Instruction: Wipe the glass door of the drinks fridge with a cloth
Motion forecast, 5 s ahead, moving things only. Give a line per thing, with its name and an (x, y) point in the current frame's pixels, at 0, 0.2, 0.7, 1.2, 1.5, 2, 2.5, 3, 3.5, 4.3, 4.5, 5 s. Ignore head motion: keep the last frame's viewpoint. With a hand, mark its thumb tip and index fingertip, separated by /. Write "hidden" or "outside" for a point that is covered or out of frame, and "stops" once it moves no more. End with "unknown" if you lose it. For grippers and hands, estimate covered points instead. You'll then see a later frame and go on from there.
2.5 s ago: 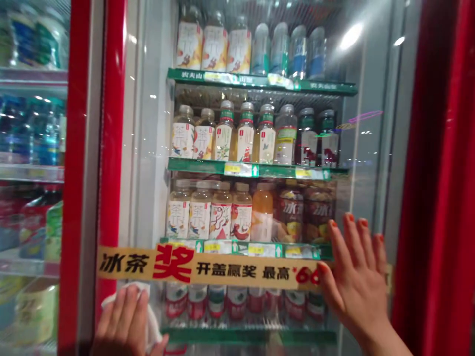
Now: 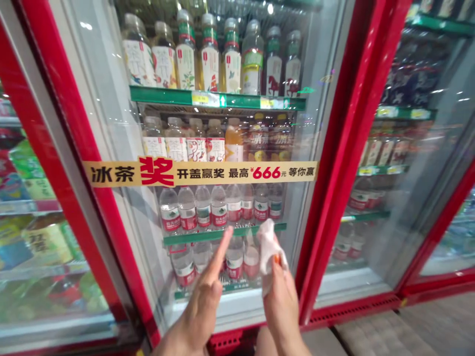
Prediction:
white cloth: (300, 212) (317, 207) (273, 202) (225, 235) (290, 230) (272, 248) (237, 267) (238, 273) (237, 285) (269, 275) (255, 293) (265, 286)
left hand: (214, 272)/(224, 234) (181, 230)/(172, 207) (185, 224)/(173, 204) (176, 239)/(163, 222) (178, 238)/(164, 222) (178, 247)/(167, 231) (173, 268)/(165, 253) stops

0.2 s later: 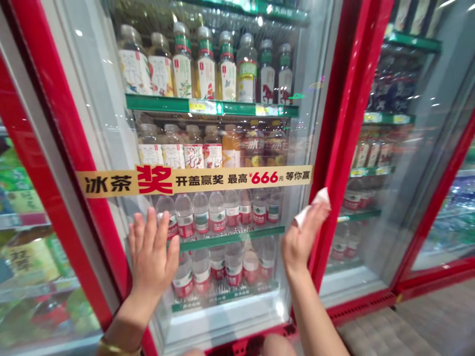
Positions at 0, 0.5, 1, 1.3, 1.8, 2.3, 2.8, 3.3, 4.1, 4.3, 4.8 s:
white cloth: (313, 211) (271, 207) (224, 243) (288, 235) (272, 254) (236, 275) (238, 282) (237, 294) (269, 282) (256, 302) (266, 294)
left hand: (179, 241)/(170, 218) (182, 233)/(171, 215) (173, 250)/(160, 234) (175, 250)/(160, 233) (175, 259)/(164, 243) (169, 282)/(162, 266) stops
right hand: (285, 227)/(311, 207) (241, 232)/(268, 210) (212, 264)/(229, 237) (256, 252)/(277, 235) (240, 271)/(261, 254) (221, 297)/(234, 273) (223, 299)/(236, 273) (222, 311)/(235, 280) (248, 303)/(264, 280) (246, 310)/(261, 287) (244, 306)/(259, 286)

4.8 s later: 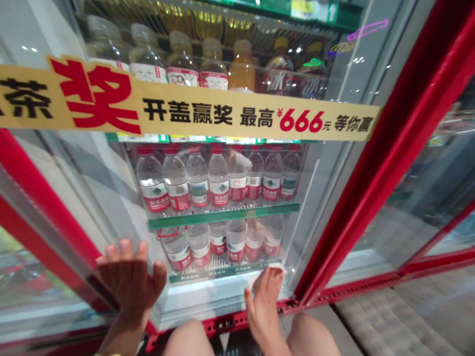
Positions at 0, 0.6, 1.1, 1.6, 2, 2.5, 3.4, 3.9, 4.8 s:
white cloth: (272, 272) (267, 226) (248, 247) (241, 259) (237, 261) (238, 259) (270, 200) (245, 209) (194, 258)
left hand: (158, 258)/(142, 244) (160, 258)/(146, 245) (160, 258)/(146, 244) (161, 259)/(148, 244) (160, 259)/(147, 245) (161, 260)/(146, 246) (161, 263)/(148, 253) (159, 265)/(147, 254) (132, 300)/(87, 292)
right hand: (246, 282)/(265, 264) (235, 253)/(242, 232) (225, 276)/(227, 251) (218, 289)/(225, 255) (217, 286)/(227, 254) (217, 287)/(228, 254) (235, 228)/(252, 200) (214, 240)/(221, 212) (187, 278)/(168, 266)

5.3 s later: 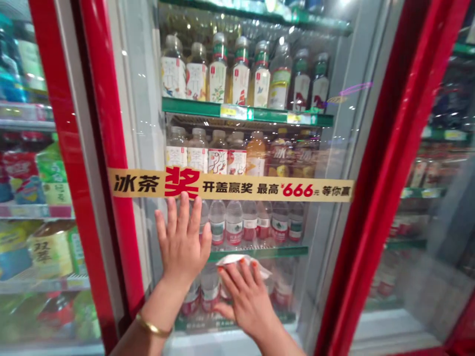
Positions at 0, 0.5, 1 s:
white cloth: (241, 269) (247, 302) (266, 288)
right hand: (223, 293)/(229, 260) (228, 313)/(230, 285) (245, 291)/(258, 264)

